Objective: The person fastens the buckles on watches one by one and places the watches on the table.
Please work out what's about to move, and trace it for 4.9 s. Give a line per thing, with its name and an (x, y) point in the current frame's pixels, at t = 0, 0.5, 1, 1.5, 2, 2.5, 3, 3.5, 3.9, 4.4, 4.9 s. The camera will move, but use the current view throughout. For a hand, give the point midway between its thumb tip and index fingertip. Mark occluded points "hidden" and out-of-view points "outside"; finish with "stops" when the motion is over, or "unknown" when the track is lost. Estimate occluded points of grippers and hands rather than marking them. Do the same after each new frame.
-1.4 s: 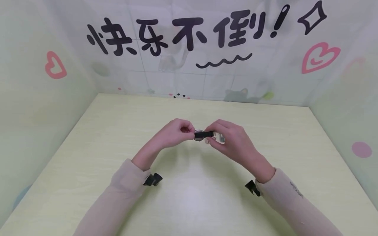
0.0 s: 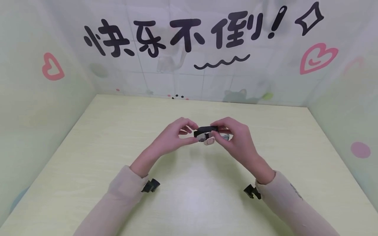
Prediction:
left hand: (192, 135) (194, 132) (195, 133) (194, 132) (196, 133) (196, 133) (193, 130) (190, 127) (190, 127) (188, 131) (186, 129)
right hand: (207, 130) (206, 129) (205, 130) (204, 131) (204, 133) (202, 133) (203, 128) (201, 129) (199, 130) (199, 129) (196, 129)

